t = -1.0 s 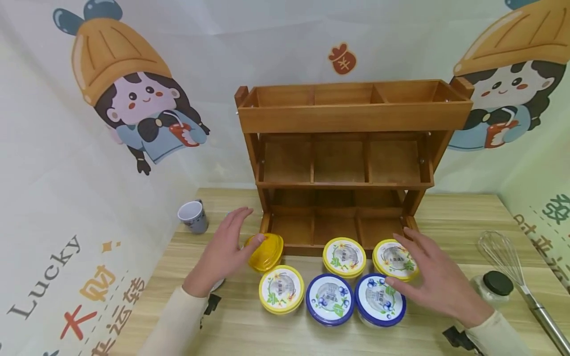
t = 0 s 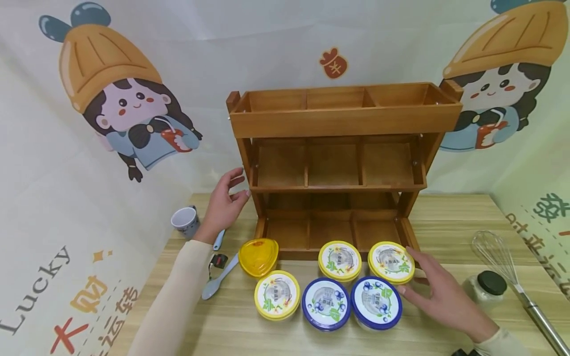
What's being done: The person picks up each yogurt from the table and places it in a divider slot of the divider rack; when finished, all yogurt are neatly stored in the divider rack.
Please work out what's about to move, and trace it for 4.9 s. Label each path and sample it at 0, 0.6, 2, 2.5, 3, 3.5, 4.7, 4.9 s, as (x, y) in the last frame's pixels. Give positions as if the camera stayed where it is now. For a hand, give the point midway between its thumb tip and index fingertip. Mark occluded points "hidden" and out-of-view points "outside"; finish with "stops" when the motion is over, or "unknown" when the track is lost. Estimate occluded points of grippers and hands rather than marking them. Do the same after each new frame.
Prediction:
round yogurt cup with yellow-rimmed lid: (391, 264) (391, 264) (394, 236) (384, 223) (378, 225) stops
left hand: (243, 180) (243, 169) stops
right hand: (386, 261) (384, 258) (388, 231) (377, 220) (371, 223) (376, 224) (369, 262) (365, 274)

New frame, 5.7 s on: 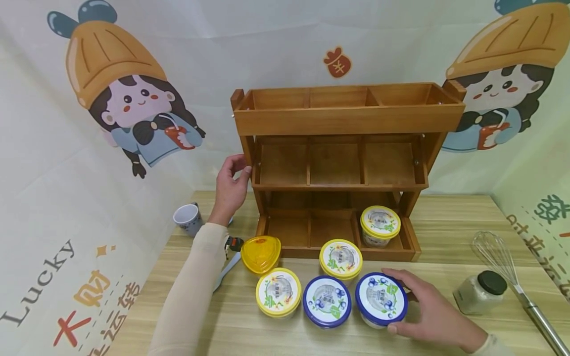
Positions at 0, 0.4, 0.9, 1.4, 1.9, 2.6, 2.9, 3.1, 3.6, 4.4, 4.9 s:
round yogurt cup with blue-rimmed lid: (381, 300) (385, 289) (384, 262) (380, 236) (367, 220) (340, 216) (333, 218) (332, 220) stops
right hand: (369, 288) (374, 278) (374, 253) (369, 229) (358, 216) (335, 211) (329, 213) (327, 214) (326, 215) (330, 226) (334, 240)

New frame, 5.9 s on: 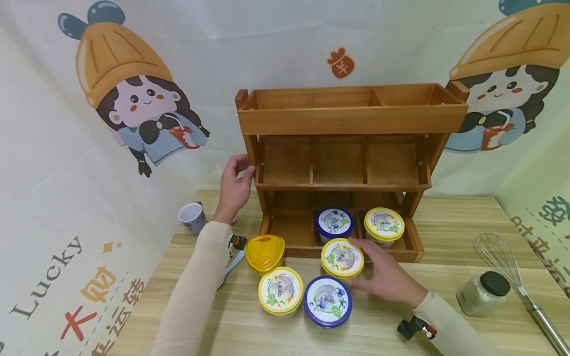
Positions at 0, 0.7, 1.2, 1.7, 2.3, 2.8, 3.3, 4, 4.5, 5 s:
round yogurt cup with yellow-rimmed lid: (342, 259) (345, 246) (333, 236) (316, 227) (298, 215) (292, 222) (288, 226) (291, 225) stops
right hand: (336, 254) (340, 240) (329, 231) (313, 222) (298, 211) (291, 218) (286, 222) (287, 216) (293, 217) (308, 233)

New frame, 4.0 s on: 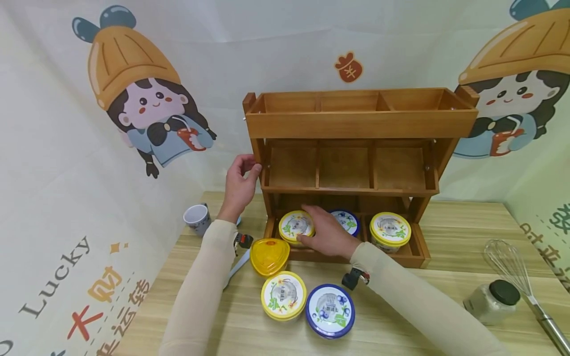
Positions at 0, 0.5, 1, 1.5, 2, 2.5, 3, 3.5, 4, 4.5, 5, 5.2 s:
round yogurt cup with blue-rimmed lid: (330, 311) (330, 311) (330, 311) (330, 311) (330, 311) (331, 312) (332, 309) (341, 288) (358, 252) (371, 213) (390, 179) (398, 169)
right hand: (292, 219) (299, 220) (313, 236) (318, 255) (319, 286) (323, 299) (324, 296) (333, 277) (350, 244) (363, 210) (381, 180) (387, 171)

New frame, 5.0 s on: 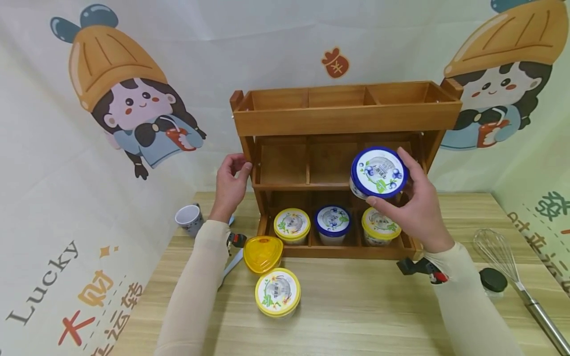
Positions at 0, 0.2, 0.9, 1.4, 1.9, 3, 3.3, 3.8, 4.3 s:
round yogurt cup with blue-rimmed lid: (379, 174) (386, 164) (399, 155) (397, 161) stops
right hand: (370, 175) (376, 166) (387, 157) (387, 165) (391, 175) (345, 229) (328, 236) (297, 256) (283, 279)

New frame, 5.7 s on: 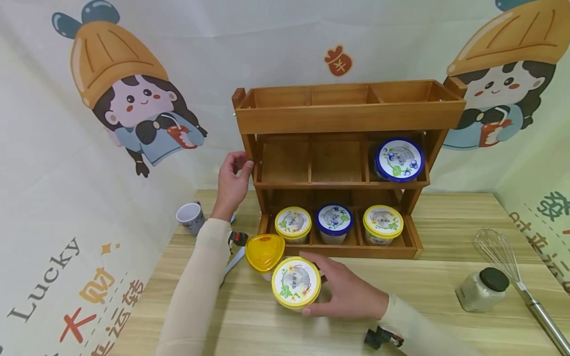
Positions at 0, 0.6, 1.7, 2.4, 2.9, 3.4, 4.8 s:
round yogurt cup with yellow-rimmed lid: (296, 283) (317, 242) (342, 163) (338, 159) stops
right hand: (293, 273) (313, 237) (336, 168) (333, 163) (332, 166) (337, 179) (292, 238)

